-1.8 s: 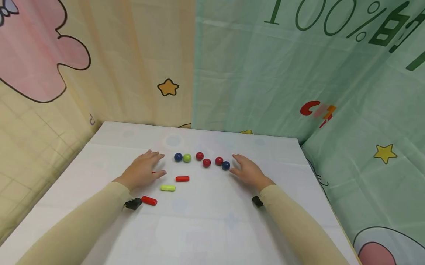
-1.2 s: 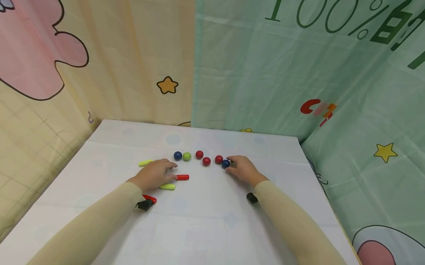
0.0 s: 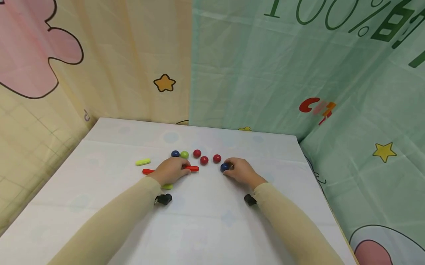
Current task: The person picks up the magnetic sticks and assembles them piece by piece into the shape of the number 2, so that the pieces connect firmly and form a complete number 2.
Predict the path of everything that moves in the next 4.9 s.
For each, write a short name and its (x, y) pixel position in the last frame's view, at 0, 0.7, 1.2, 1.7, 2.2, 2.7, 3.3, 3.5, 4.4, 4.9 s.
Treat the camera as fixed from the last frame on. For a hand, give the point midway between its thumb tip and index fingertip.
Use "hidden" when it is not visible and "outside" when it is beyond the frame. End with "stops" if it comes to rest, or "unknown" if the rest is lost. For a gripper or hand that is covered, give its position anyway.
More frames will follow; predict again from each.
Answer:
red magnetic stick: (193, 169) (207, 168) (210, 169) (210, 169) (214, 169) stops
blue magnetic ball: (175, 154) (175, 154) (175, 154) (175, 154) (175, 154) (175, 155) (174, 155) (174, 157) (180, 164) (187, 167)
left hand: (189, 171) (203, 170) (206, 171) (205, 170) (183, 155) (173, 155) (172, 157) (172, 157) (179, 165) (185, 168)

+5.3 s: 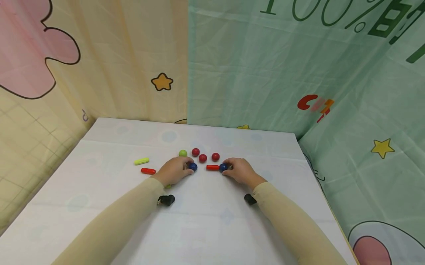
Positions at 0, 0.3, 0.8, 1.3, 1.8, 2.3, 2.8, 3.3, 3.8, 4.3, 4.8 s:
blue magnetic ball: (193, 167) (197, 167) (201, 166) stops
left hand: (192, 169) (196, 168) (200, 168) (200, 167) (187, 161) (157, 158) (140, 162) (139, 163) (138, 163) (139, 163) (142, 162)

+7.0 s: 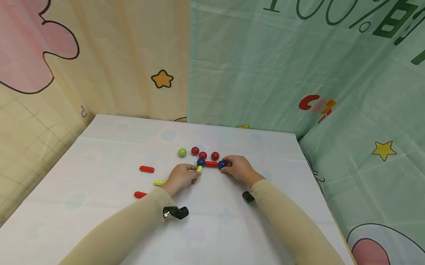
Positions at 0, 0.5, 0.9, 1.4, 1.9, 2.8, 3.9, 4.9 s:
yellow-green magnetic stick: (199, 170) (200, 170) (199, 170) (199, 171) (212, 172) (220, 172) (220, 176) (220, 176)
left hand: (198, 173) (199, 172) (198, 172) (198, 172) (211, 176) (220, 177) (209, 174) (166, 153)

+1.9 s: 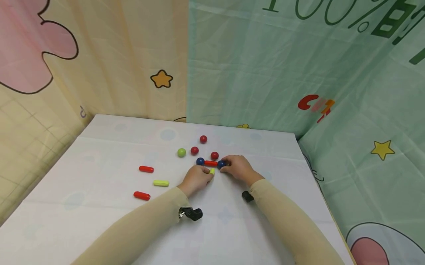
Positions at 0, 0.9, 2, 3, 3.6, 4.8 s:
green magnetic ball: (181, 152) (181, 152) (181, 152) (181, 152) (182, 153) (182, 169)
left hand: (210, 176) (219, 177) (209, 174) (166, 153) (181, 152) (182, 170)

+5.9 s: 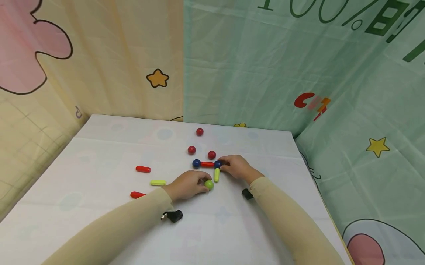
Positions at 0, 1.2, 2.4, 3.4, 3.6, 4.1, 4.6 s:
left hand: (209, 187) (216, 187) (215, 187) (147, 164) (137, 168) (135, 170) (138, 171)

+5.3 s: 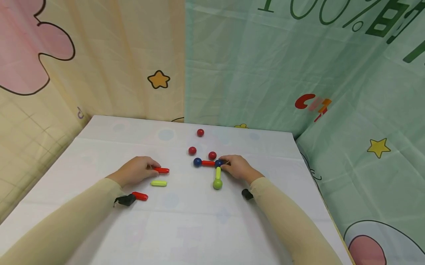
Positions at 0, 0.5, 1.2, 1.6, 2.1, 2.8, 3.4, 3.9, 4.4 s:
red magnetic stick: (161, 170) (180, 175) (200, 182) (206, 183) stops
left hand: (156, 172) (176, 178) (196, 184) (201, 187) (202, 186) (190, 164) (191, 148) (194, 134) (201, 133)

